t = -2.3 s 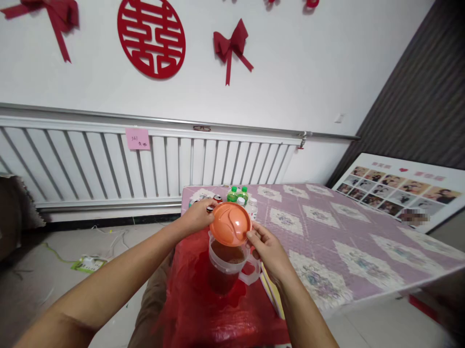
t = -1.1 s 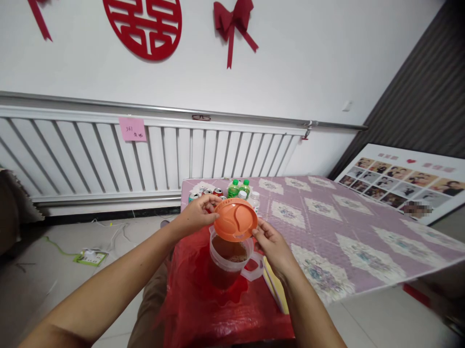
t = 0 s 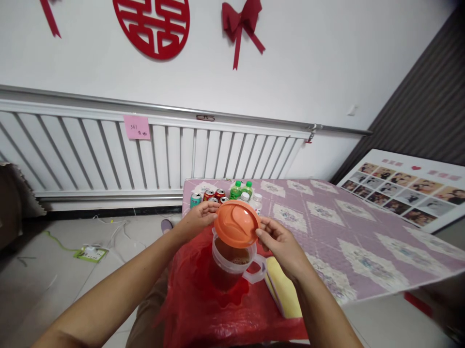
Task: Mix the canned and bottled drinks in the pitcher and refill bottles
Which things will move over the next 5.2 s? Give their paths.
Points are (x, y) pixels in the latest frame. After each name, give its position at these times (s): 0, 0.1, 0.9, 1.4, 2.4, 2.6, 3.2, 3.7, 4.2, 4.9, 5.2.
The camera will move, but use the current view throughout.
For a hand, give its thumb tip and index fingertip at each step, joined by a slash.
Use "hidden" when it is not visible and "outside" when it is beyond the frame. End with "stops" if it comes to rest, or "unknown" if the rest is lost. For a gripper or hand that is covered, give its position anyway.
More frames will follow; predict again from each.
orange pitcher lid: (237, 223) (238, 222) (252, 219) (255, 215) (227, 237) (226, 237) (227, 239) (226, 239) (233, 242) stops
left hand: (222, 216)/(222, 207) (224, 215)/(222, 207) (234, 218)/(237, 218) (230, 225)/(233, 225) (228, 268)/(214, 228) (227, 267)/(214, 229) (229, 267)/(214, 229) (230, 266)/(216, 228) (229, 268)/(216, 230) stops
right hand: (253, 227)/(250, 219) (255, 222)/(253, 215) (252, 244)/(276, 197) (251, 224)/(272, 194) (224, 249)/(226, 213) (222, 249)/(227, 214) (221, 262)/(228, 222) (216, 255)/(226, 228) (235, 261)/(236, 239) (226, 251)/(230, 234) (232, 237)/(235, 232)

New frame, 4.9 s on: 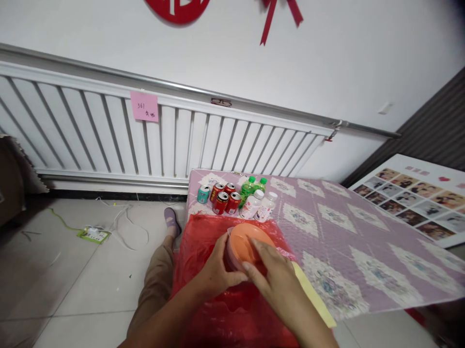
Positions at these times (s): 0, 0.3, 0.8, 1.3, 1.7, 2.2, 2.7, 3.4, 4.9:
orange pitcher lid: (250, 247) (249, 248) (249, 250) (247, 248) (248, 249) (250, 250) (248, 248) (252, 249) (257, 255)
left hand: (246, 277)/(231, 231) (244, 278)/(233, 232) (245, 278)/(233, 230) (245, 278)/(232, 230) (245, 279)/(231, 231) (244, 278)/(232, 231) (247, 279)/(234, 233) (249, 278)/(232, 233) (253, 254)/(262, 264)
right hand: (245, 259)/(247, 238) (251, 243)/(252, 236) (248, 245)/(245, 247) (247, 240)/(246, 242) (246, 237)/(247, 240) (258, 258)/(254, 251) (245, 248)/(249, 245) (252, 272)/(255, 270) (281, 267)/(280, 282)

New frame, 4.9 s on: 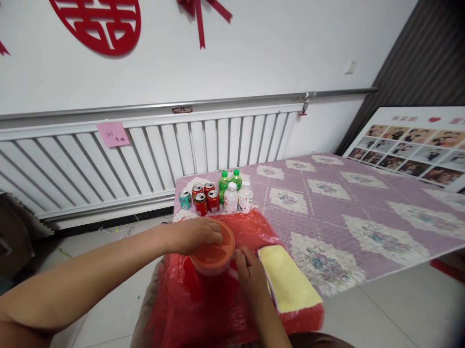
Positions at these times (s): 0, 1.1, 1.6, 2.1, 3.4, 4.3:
left hand: (206, 245)/(215, 252) (216, 240)/(217, 234) (216, 245)/(206, 228) (215, 242)/(213, 230) (192, 253)/(178, 218) (216, 278)/(196, 232)
right hand: (236, 250)/(238, 266) (234, 250)/(234, 264) (234, 249)/(233, 263) (234, 249)/(232, 263) (235, 248)/(237, 248) (207, 232)/(209, 238)

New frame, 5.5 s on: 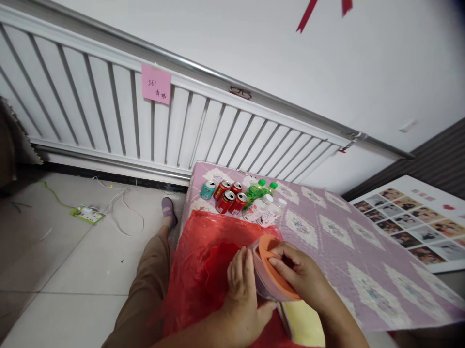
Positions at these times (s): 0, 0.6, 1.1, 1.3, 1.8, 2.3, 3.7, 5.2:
orange pitcher lid: (277, 267) (272, 266) (267, 266) (267, 267) (267, 267) (267, 266) (271, 270) (271, 270)
left hand: (268, 305)/(249, 254) (262, 304)/(243, 252) (257, 305)/(240, 252) (256, 304)/(239, 252) (256, 305)/(240, 253) (254, 305)/(238, 252) (241, 308)/(233, 253) (206, 261)/(205, 245)
right hand: (271, 255)/(275, 265) (264, 256)/(268, 266) (258, 258)/(263, 266) (257, 258)/(262, 265) (258, 258)/(262, 266) (257, 257)/(262, 265) (293, 268)/(286, 283) (288, 221)/(288, 214)

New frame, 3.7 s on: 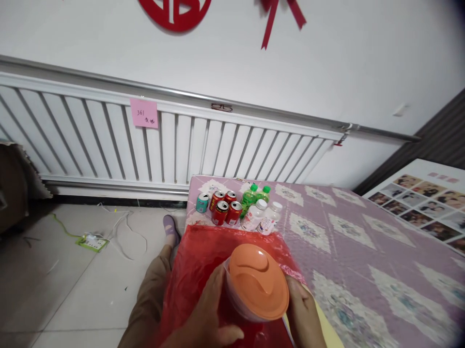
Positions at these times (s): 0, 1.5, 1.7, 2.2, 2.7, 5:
small clear bottle with pale pink label: (254, 216) (254, 216) (255, 217) (253, 218) (257, 200) (215, 225)
white bottle cap: (262, 205) (262, 205) (262, 205) (260, 208) (281, 194) hidden
left hand: (235, 330)/(223, 267) (199, 279)/(198, 261) (200, 311)/(204, 284) (193, 318)/(200, 293) (189, 266)/(186, 244) (221, 234)/(213, 219)
right hand: (285, 277)/(281, 295) (278, 225)/(279, 217) (265, 208)/(265, 197) (259, 211)/(259, 200) (273, 203)/(274, 183) (268, 262)/(269, 254)

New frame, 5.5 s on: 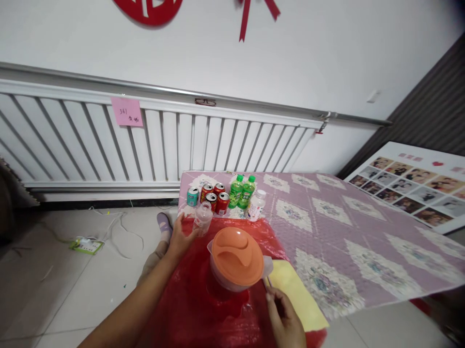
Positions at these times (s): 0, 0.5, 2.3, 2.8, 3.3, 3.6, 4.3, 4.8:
orange pitcher lid: (237, 255) (237, 255) (237, 255) (237, 255) (237, 255) (237, 255) (229, 241) (275, 241)
clear plastic pitcher: (232, 280) (232, 280) (232, 280) (232, 280) (232, 280) (232, 280) (227, 270) (260, 263)
small clear bottle with pale pink label: (203, 217) (203, 217) (203, 217) (203, 217) (194, 213) (189, 211) (170, 251) (201, 262)
left hand: (197, 229)/(185, 214) (197, 309)/(189, 327) unknown
right hand: (266, 294)/(265, 290) (262, 341)/outside unknown

